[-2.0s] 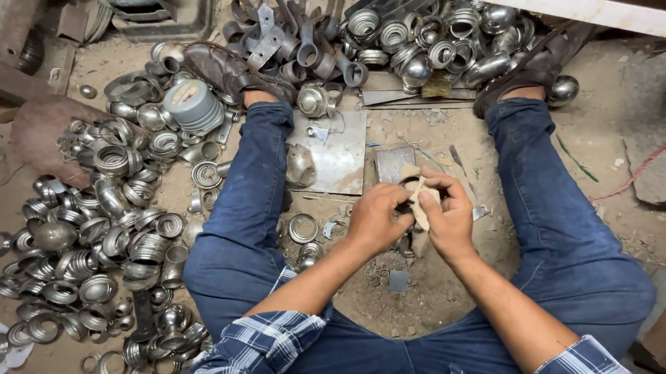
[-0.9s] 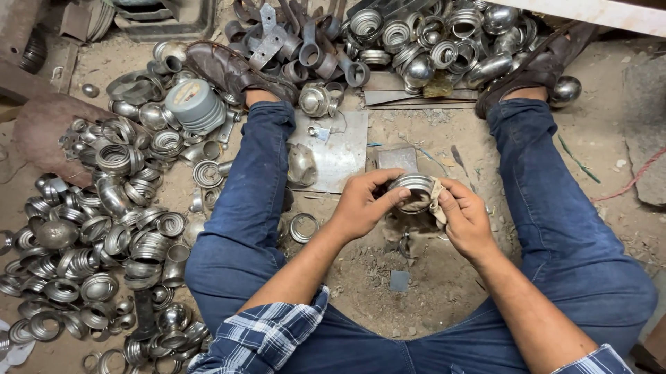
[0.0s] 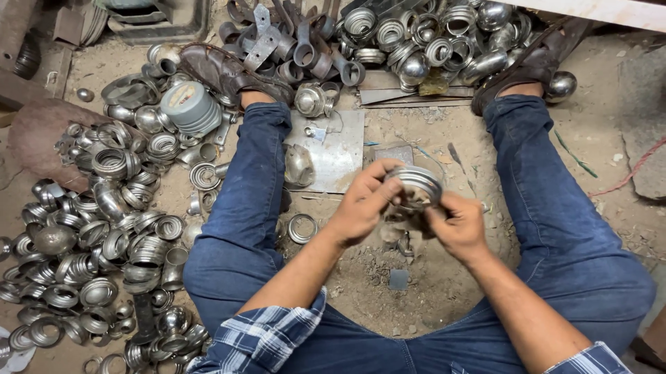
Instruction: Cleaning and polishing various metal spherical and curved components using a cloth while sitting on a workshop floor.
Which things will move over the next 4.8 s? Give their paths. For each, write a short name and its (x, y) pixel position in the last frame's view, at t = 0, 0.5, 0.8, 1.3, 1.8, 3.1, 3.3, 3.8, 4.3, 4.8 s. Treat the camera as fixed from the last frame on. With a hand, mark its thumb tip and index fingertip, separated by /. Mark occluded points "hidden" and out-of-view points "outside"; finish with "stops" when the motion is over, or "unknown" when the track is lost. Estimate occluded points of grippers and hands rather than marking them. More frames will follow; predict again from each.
ridged steel ring: (414, 187) (413, 181) (417, 189) (419, 201) (417, 187) (401, 192) (409, 197) (404, 199) (400, 194) (411, 202)
beige polishing cloth: (414, 216) (455, 192) (438, 203) (445, 209) (442, 199) (420, 205) (424, 207) (417, 195) (422, 205) (426, 205)
left hand: (402, 186)/(410, 175) (388, 171)/(397, 161) (405, 186)/(411, 177) (414, 199)/(422, 188) (399, 178)/(408, 168) (387, 174)/(383, 155) (398, 181)/(394, 164) (402, 187)/(402, 173) (374, 177)/(378, 174) (410, 193)/(409, 178)
right hand: (429, 207)/(422, 200) (489, 173)/(459, 158) (448, 184)/(442, 168) (448, 186)/(438, 174) (449, 190)/(449, 172) (423, 198)/(421, 178) (429, 195)/(415, 199) (414, 203)/(417, 191) (423, 203)/(420, 184) (428, 199)/(424, 195)

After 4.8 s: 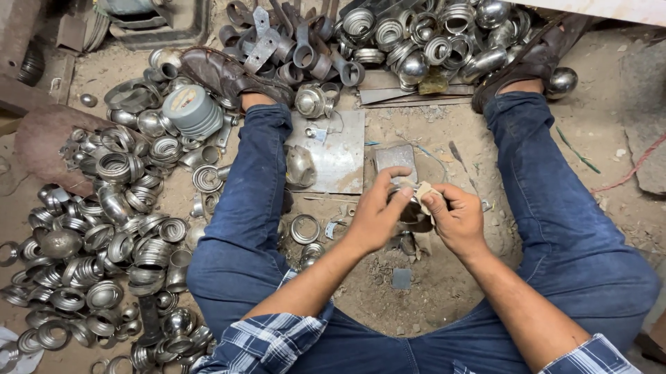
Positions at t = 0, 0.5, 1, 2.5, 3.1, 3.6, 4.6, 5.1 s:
ridged steel ring: (408, 199) (402, 186) (404, 198) (381, 184) (393, 198) (399, 201) (390, 203) (376, 191)
beige polishing cloth: (424, 203) (415, 222) (425, 218) (421, 207) (416, 230) (407, 230) (426, 222) (436, 215)
left hand: (406, 191)/(405, 175) (374, 169)/(387, 162) (392, 177)/(402, 172) (361, 164)/(385, 148) (358, 172)/(410, 173) (381, 170)/(415, 190) (381, 167)/(407, 189) (353, 155)/(403, 170)
right hand: (425, 196)/(421, 192) (409, 212)/(412, 203) (421, 210)/(421, 205) (413, 217)/(423, 191) (404, 213)/(403, 199) (400, 224)/(391, 212) (439, 189)/(433, 189) (432, 201)/(434, 193)

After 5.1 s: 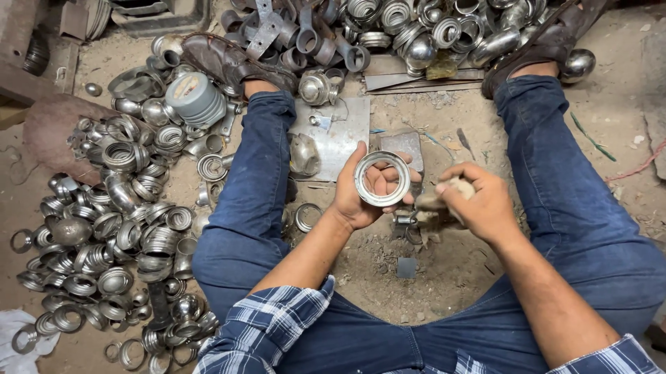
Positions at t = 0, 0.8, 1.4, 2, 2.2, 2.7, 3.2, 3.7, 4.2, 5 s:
ridged steel ring: (382, 179) (392, 183) (399, 186) (399, 192) (404, 189) (397, 173) (400, 183) (404, 184) (395, 177) (410, 193)
beige polishing cloth: (443, 204) (405, 181) (457, 178) (409, 175) (416, 173) (433, 201) (425, 178) (414, 189) (437, 175) (422, 172)
left hand: (358, 141)/(410, 156) (388, 160)/(401, 170) (384, 153)/(408, 164) (389, 156)/(415, 167) (396, 160)/(407, 168) (379, 146)/(401, 143) (385, 150)/(408, 152) (399, 162)/(410, 159) (374, 148)/(407, 151) (404, 170)/(417, 160)
right hand: (440, 189)/(442, 181) (413, 219)/(392, 197) (473, 161)/(465, 143) (420, 197)/(400, 172) (427, 199)/(406, 170) (439, 188)/(425, 186) (437, 179)/(438, 155) (424, 199)/(411, 180) (455, 170)/(448, 157) (423, 192)/(415, 179)

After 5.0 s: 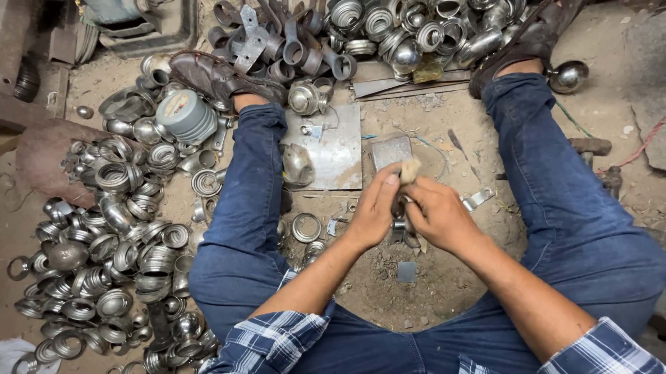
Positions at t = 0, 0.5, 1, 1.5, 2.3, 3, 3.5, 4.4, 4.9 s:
ridged steel ring: (399, 199) (387, 183) (395, 185) (397, 192) (393, 199) (382, 190) (410, 196) (421, 209) (421, 216)
beige polishing cloth: (409, 179) (430, 182) (415, 187) (409, 192) (405, 205) (402, 224) (427, 220) (423, 242) (416, 240)
left hand: (391, 178)/(404, 167) (375, 170)/(395, 154) (409, 198)/(399, 155) (393, 181)/(404, 173) (390, 200)/(401, 172) (374, 180)/(391, 164) (422, 203)/(409, 166) (438, 217)/(428, 184) (439, 225)/(434, 191)
right hand: (411, 198)/(403, 186) (438, 180)/(440, 162) (412, 204)/(410, 192) (415, 204)/(403, 191) (405, 205)/(402, 197) (414, 195)/(415, 190) (417, 197)/(417, 187) (428, 206)/(421, 189) (433, 207)/(422, 198)

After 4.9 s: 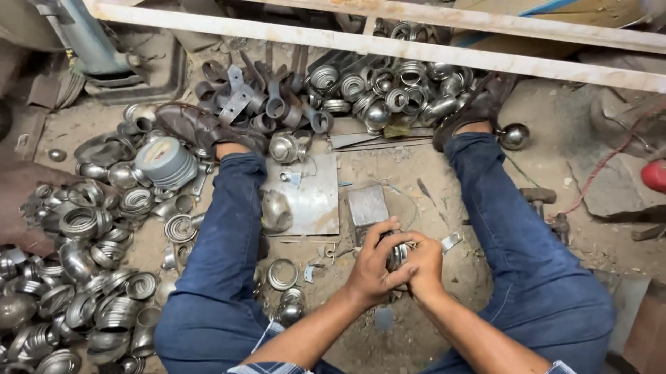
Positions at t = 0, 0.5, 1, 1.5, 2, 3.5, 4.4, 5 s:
ridged steel ring: (399, 255) (402, 253) (351, 215) (364, 228) (367, 238) (358, 239) (368, 248) (365, 246)
beige polishing cloth: (394, 278) (386, 277) (378, 276) (380, 263) (373, 280) (388, 272) (372, 278) (368, 280)
left hand: (416, 263)/(409, 231) (418, 265)/(413, 233) (334, 201)/(353, 187) (356, 210)/(372, 198) (361, 214)/(380, 217) (362, 211)/(377, 221) (377, 221)/(384, 234) (370, 217)/(380, 230)
right hand: (409, 245)/(397, 236) (398, 238)/(394, 230) (384, 251)/(384, 250) (386, 239)/(376, 226) (377, 267)/(366, 257) (404, 249)/(401, 240) (374, 258)/(378, 254) (369, 259)/(366, 253)

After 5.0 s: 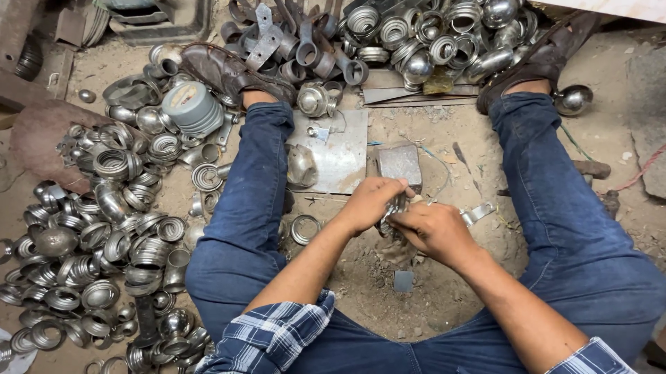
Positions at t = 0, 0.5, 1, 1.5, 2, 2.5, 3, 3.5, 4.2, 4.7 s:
ridged steel ring: (393, 212) (391, 217) (393, 216) (393, 219) (389, 208) (394, 190) (393, 189) (399, 195) (396, 184) (370, 172)
beige polishing cloth: (394, 245) (395, 246) (395, 247) (395, 246) (416, 233) (446, 201) (404, 191) (418, 173) (394, 232) (394, 243)
left hand: (402, 182)/(410, 197) (405, 188)/(410, 205) (406, 192)/(407, 213) (404, 190)/(414, 199) (391, 175)/(404, 188) (384, 162)/(415, 164) (392, 174)/(407, 162) (400, 178)/(418, 165) (399, 185)/(411, 168) (383, 170)/(389, 156)
right hand: (397, 224)/(395, 218) (403, 233)/(398, 227) (395, 239)/(402, 232) (395, 239)/(401, 231) (436, 196)/(436, 199) (454, 193)/(451, 174) (396, 222)/(399, 188) (420, 202)/(414, 170) (393, 244)/(402, 194) (398, 242)/(403, 229)

